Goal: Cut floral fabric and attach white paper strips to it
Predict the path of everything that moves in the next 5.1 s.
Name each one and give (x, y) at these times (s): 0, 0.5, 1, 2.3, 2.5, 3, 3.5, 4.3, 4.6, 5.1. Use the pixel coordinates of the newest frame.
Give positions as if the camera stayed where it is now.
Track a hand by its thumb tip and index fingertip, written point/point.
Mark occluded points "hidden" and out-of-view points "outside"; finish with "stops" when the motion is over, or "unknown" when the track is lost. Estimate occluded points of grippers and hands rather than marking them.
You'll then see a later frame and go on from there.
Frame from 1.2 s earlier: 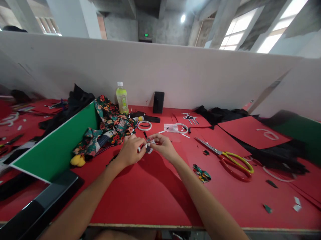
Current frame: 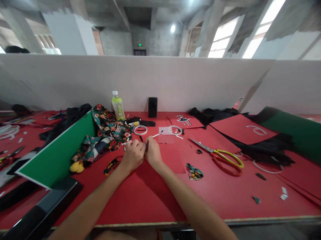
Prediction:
small floral fabric piece: (146, 144) (155, 142) (160, 157) (155, 158) (157, 160) (160, 175) (160, 177) (158, 173) (154, 178) (158, 181)
thin roll of white tape: (128, 149) (131, 158) (135, 170) (144, 169) (143, 168) (141, 169) (146, 162) (140, 159) (136, 162) (139, 171)
left hand: (143, 150)/(144, 150) (135, 144)/(135, 145) (146, 157)/(144, 157) (152, 158)/(145, 143) (151, 156)/(144, 142) (148, 156)/(144, 147) (151, 164)/(149, 153) (146, 156)/(144, 149) (143, 152)/(140, 146) (150, 162)/(150, 155)
right hand: (145, 149)/(147, 145) (158, 138)/(159, 133) (153, 154)/(149, 149) (157, 158)/(159, 144) (158, 153)/(158, 144) (164, 165)/(162, 161) (175, 178)/(173, 177) (167, 180)/(166, 178) (158, 163)/(159, 172) (163, 169)/(160, 165)

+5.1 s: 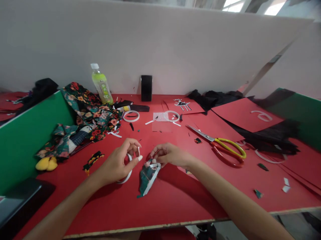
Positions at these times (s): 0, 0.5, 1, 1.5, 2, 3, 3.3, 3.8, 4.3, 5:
small floral fabric piece: (148, 178) (146, 179) (150, 183) (148, 178) (151, 172) (155, 171) stops
thin roll of white tape: (124, 169) (126, 176) (125, 175) (127, 177) (134, 193) (133, 191) (139, 191) stops
left hand: (139, 156)/(138, 148) (143, 161)/(145, 156) (140, 154)/(141, 150) (141, 156)/(141, 150) (152, 162)/(147, 158) (152, 162)/(148, 161) (156, 162)/(151, 159) (155, 162)/(149, 159) (154, 165)/(151, 160) (152, 168)/(151, 158)
right hand: (155, 163)/(151, 159) (152, 162)/(149, 160) (156, 173)/(153, 165) (153, 167)/(155, 162) (153, 162)/(147, 156) (162, 155)/(152, 150) (157, 151)/(152, 153) (160, 156)/(153, 152) (159, 161)/(148, 149) (156, 163)/(151, 148)

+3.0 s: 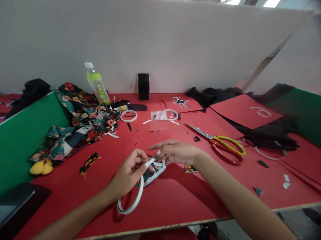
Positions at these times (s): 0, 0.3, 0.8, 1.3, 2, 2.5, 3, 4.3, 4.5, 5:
small floral fabric piece: (153, 172) (153, 173) (152, 174) (153, 173) (153, 172) (153, 174) (153, 163) (151, 161) (151, 164) (151, 166)
thin roll of white tape: (130, 194) (136, 194) (137, 194) (136, 194) (136, 195) (136, 195) (140, 186) (139, 179) stops
left hand: (149, 163)/(145, 162) (153, 162)/(148, 160) (153, 162)/(147, 160) (152, 165)/(148, 160) (150, 169)/(149, 159) (150, 168)/(147, 158) (148, 162)/(144, 157) (144, 159)/(143, 162) stops
right hand: (159, 155)/(149, 150) (154, 151)/(149, 153) (157, 156)/(151, 152) (156, 161)/(146, 149) (154, 164)/(149, 148) (155, 162)/(148, 147) (156, 155)/(152, 141) (151, 156)/(145, 151) (150, 157)/(147, 158) (150, 158)/(147, 161)

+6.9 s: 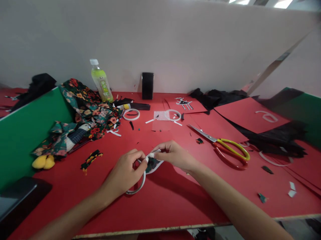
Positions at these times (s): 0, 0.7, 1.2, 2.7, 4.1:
small floral fabric piece: (153, 163) (151, 165) (148, 155) (145, 154) (144, 151)
thin roll of white tape: (134, 178) (121, 169) (118, 164) (134, 161) (127, 161)
left hand: (145, 159)/(144, 166) (144, 160)/(143, 165) (147, 164)/(147, 168) (140, 155)/(138, 156) (140, 156)/(136, 162)
right hand: (151, 155)/(148, 159) (150, 159)/(151, 168) (155, 146)/(153, 154) (150, 150)/(149, 144) (157, 151)/(145, 148)

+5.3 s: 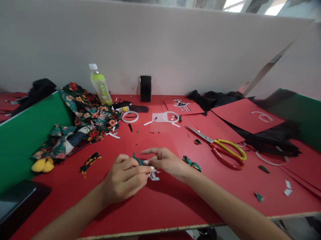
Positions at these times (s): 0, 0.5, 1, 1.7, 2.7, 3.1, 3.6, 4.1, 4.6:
small floral fabric piece: (148, 168) (145, 163) (148, 167) (147, 161) (142, 154) (142, 155) (142, 151) (143, 151) (139, 163)
thin roll of white tape: hidden (127, 168) (130, 165) (126, 164) (118, 166) (112, 163) (107, 166) stops
left hand: (145, 173)/(145, 179) (141, 184)/(146, 186) (141, 162)/(141, 165) (137, 156)/(136, 160) (127, 146)/(126, 147) (125, 144)/(120, 129) (136, 144)/(143, 143) (146, 154)/(138, 142) (138, 156)/(141, 146)
right hand: (146, 163)/(140, 154) (147, 155)/(144, 148) (151, 147)/(146, 142) (147, 154)/(145, 141) (153, 153)/(144, 143) (152, 151)/(145, 143) (149, 148)/(146, 136) (158, 151)/(156, 137) (145, 163)/(146, 143)

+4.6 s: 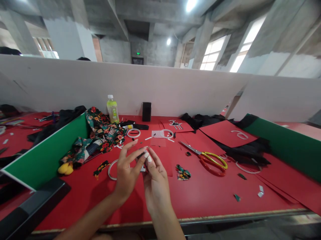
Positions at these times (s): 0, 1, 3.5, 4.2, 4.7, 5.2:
small floral fabric piece: (144, 160) (146, 168) (121, 107) (133, 118) (129, 110) (131, 107)
scissors with red and yellow handles: (205, 157) (205, 157) (212, 127) (167, 104) (162, 106) (155, 108)
left hand: (144, 155)/(145, 149) (144, 168)/(149, 156) (110, 94)/(118, 103) (135, 113)/(135, 113) (128, 103)/(125, 102) (130, 104)/(127, 100)
right hand: (149, 158)/(149, 149) (151, 163)/(150, 174) (182, 119)/(186, 128) (140, 101)/(154, 107) (144, 99)/(150, 113) (135, 109)/(146, 109)

